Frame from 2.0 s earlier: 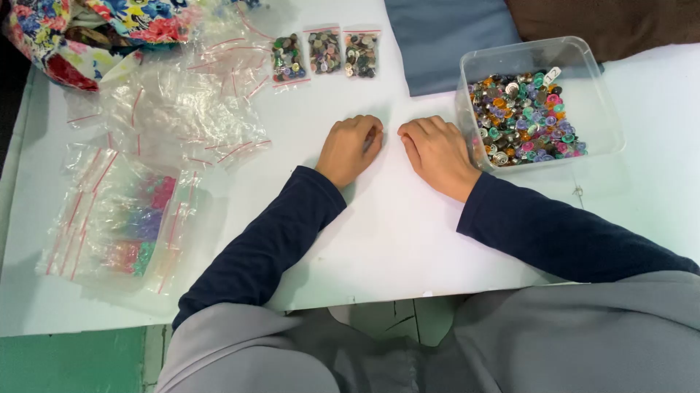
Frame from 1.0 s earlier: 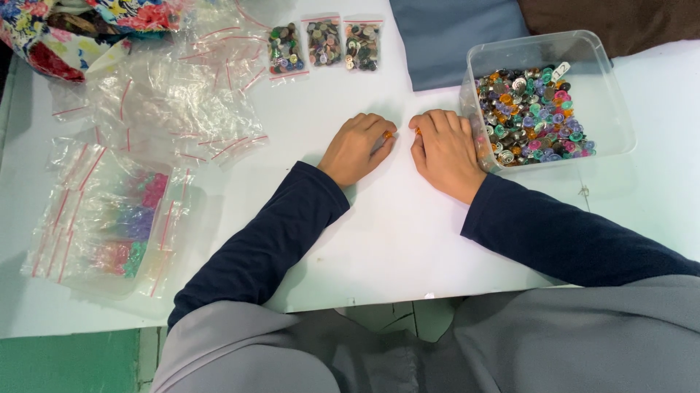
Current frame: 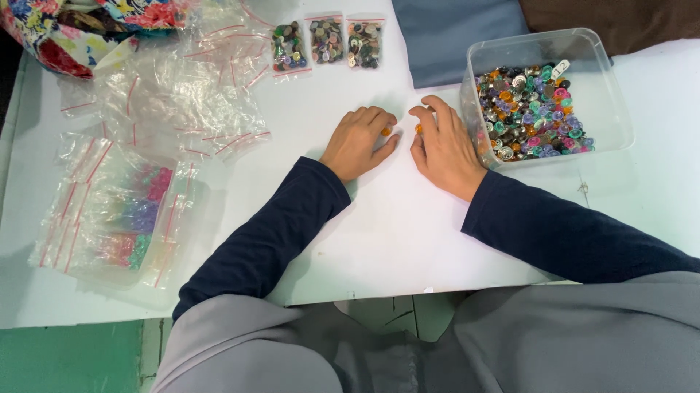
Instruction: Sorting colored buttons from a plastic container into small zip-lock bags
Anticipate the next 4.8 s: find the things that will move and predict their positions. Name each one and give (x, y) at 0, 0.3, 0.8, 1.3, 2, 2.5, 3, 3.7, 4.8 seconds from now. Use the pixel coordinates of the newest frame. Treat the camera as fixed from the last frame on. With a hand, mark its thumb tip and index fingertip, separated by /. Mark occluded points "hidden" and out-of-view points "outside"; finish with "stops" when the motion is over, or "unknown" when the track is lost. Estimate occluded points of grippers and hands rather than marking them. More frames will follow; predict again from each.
orange button: (386, 131) (381, 134) (372, 140) stops
orange button: hidden hidden hidden hidden (543, 110) (532, 110) (531, 102) (430, 65) (334, 134)
left hand: (395, 137)/(394, 124) (434, 111)/(436, 92) (506, 132)/(520, 89) (493, 133)/(520, 87) (510, 128)/(535, 97) (525, 117)/(531, 106) (527, 107)/(531, 96) (430, 77)/(438, 60) (340, 141)/(335, 132)
right hand: (420, 135)/(412, 111) (454, 133)/(441, 100) (497, 138)/(502, 104) (510, 123)/(508, 123) (551, 97)/(531, 82) (549, 98)/(520, 89) (549, 71)/(530, 78) (524, 31)/(504, 78) (352, 139)/(354, 127)

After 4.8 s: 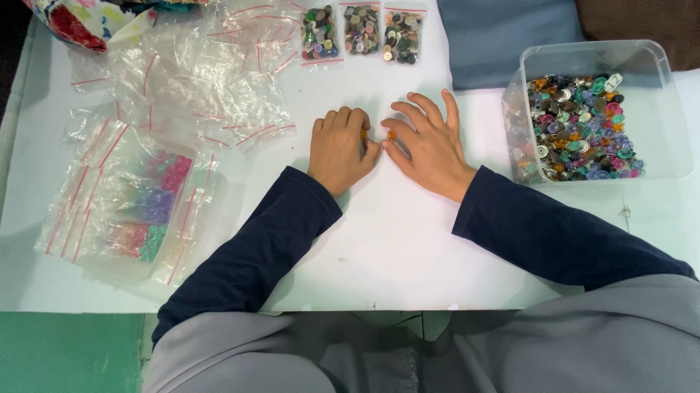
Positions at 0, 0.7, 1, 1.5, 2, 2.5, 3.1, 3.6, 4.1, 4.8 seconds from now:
orange button: (390, 135) (390, 135) (390, 135) (392, 135) (390, 138) (389, 134) (408, 134) (423, 134) stops
orange button: (432, 138) (432, 138) (432, 138) (423, 131) (423, 134) (433, 134) (447, 134) stops
orange button: (363, 133) hidden hidden hidden hidden (356, 135) (373, 134) (388, 134) stops
left hand: (369, 141)/(365, 131) (366, 144)/(363, 137) (374, 149)/(371, 136) (390, 142)/(386, 132) (373, 154)/(368, 126) (356, 142)/(354, 131) (390, 125)/(385, 94) (550, 133)/(560, 110) (541, 173)/(543, 132) (576, 132)/(576, 118)
right hand: (384, 140)/(386, 127) (391, 145)/(396, 129) (412, 146)/(416, 130) (422, 141)/(420, 134) (420, 143)/(420, 130) (389, 139)/(392, 131) (411, 139)/(414, 108) (567, 125)/(579, 78) (551, 164)/(560, 116) (608, 119)/(583, 104)

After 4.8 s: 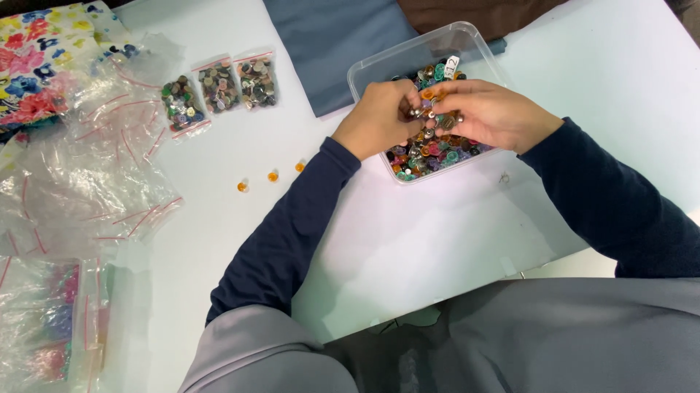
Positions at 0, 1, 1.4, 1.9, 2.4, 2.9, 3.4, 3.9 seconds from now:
orange button: hidden hidden (429, 93) (377, 128) (329, 160) (285, 191) hidden hidden
orange button: hidden hidden hidden (438, 87) (376, 119) (313, 151) (323, 164) (330, 175)
left hand: (420, 126)/(416, 114) (425, 120)/(423, 110) (430, 104)/(425, 96) (418, 92)/(411, 109) (334, 115)/(343, 107) (292, 193)/(288, 188) (298, 193)/(294, 187) (305, 183)/(301, 172)
right hand: (429, 112)/(412, 101) (431, 93)/(420, 98) (433, 82)/(421, 97) (434, 73)/(415, 95) (384, 105)/(415, 125) (304, 159)/(300, 141) (313, 188)/(321, 178) (336, 185)/(311, 157)

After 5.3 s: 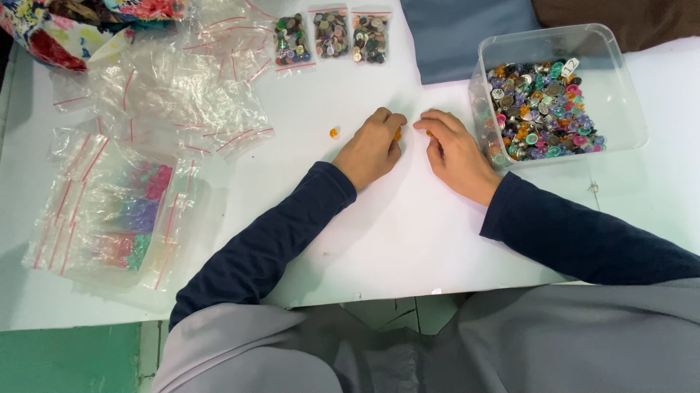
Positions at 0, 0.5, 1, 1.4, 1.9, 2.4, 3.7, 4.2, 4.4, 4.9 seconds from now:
orange button: hidden hidden hidden hidden hidden hidden (545, 95) (542, 88) (540, 84) (383, 102)
left hand: (390, 142)/(402, 123) (394, 140)/(404, 125) (405, 126)/(418, 97) (507, 103)/(530, 68) (504, 168)/(510, 103) (499, 125)/(509, 104) (544, 100)/(545, 96) (546, 93)/(551, 86) (546, 88)/(549, 82) (390, 109)/(385, 98)
right hand: (432, 136)/(416, 125) (435, 136)/(419, 127) (439, 143)/(426, 133) (522, 97)/(516, 56) (507, 164)/(526, 94) (518, 127)/(527, 109) (572, 85)/(541, 88) (565, 83)/(537, 87) (573, 81)/(539, 84) (415, 128)/(412, 118)

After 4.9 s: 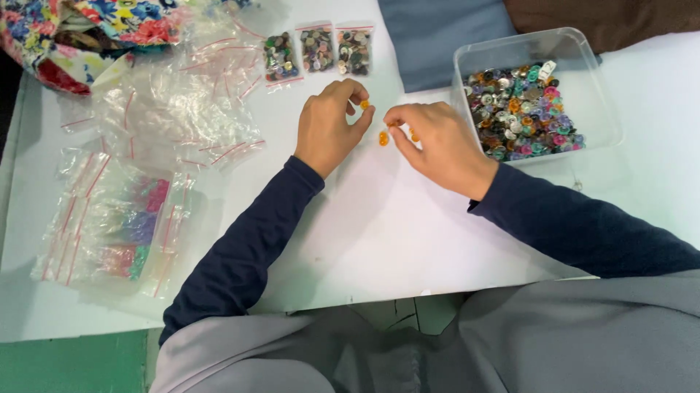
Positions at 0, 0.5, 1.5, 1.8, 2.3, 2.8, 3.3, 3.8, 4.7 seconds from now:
orange button: (364, 105) (327, 150) (338, 145) (338, 145) (339, 141) (339, 148) (339, 154) stops
left hand: (369, 111)/(363, 101) (329, 155)/(324, 146) (342, 155)/(346, 136) (341, 151)/(345, 136) (342, 149)/(341, 133) (355, 111)/(350, 91) (501, 110)/(509, 87) (494, 158)/(502, 117) (518, 103)/(525, 90)
right hand: (392, 128)/(387, 119) (358, 151)/(352, 145) (363, 145)/(356, 134) (373, 141)/(358, 133) (366, 144)/(356, 133) (409, 101)/(393, 67) (502, 99)/(506, 50) (498, 150)/(506, 98) (540, 101)/(521, 87)

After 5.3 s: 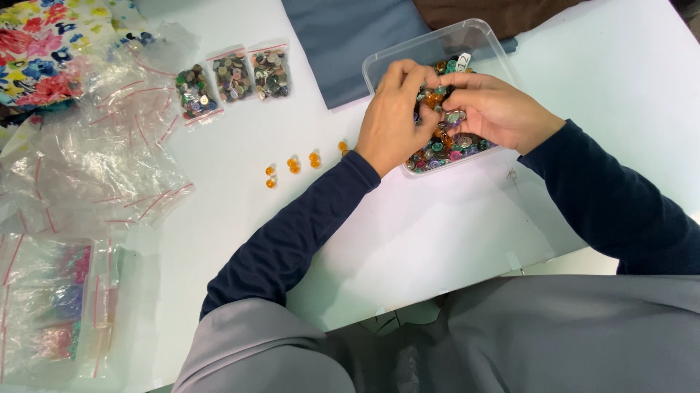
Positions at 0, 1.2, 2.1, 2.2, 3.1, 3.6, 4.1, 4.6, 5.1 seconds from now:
orange button: hidden (430, 81) (427, 82) (424, 79) (292, 159) (245, 188) (232, 196) (215, 207) (193, 222)
empty clear zip-lock bag: hidden hidden hidden hidden (163, 199) (163, 199) (163, 199) (164, 199) (155, 171)
left hand: (420, 110)/(434, 82) (426, 88)/(429, 76) (427, 90)/(424, 83) (422, 86)/(421, 83) (245, 197)/(243, 190) (248, 198)/(236, 191) (215, 222)/(186, 209) (217, 226)/(155, 204) (191, 217)/(134, 205)
right hand: (440, 103)/(423, 88) (448, 83)/(420, 81) (430, 101)/(429, 101) (431, 108)/(433, 106) (247, 179)/(240, 173) (243, 186)/(239, 180) (193, 207)/(183, 193) (188, 204)/(186, 204) (168, 162)/(165, 169)

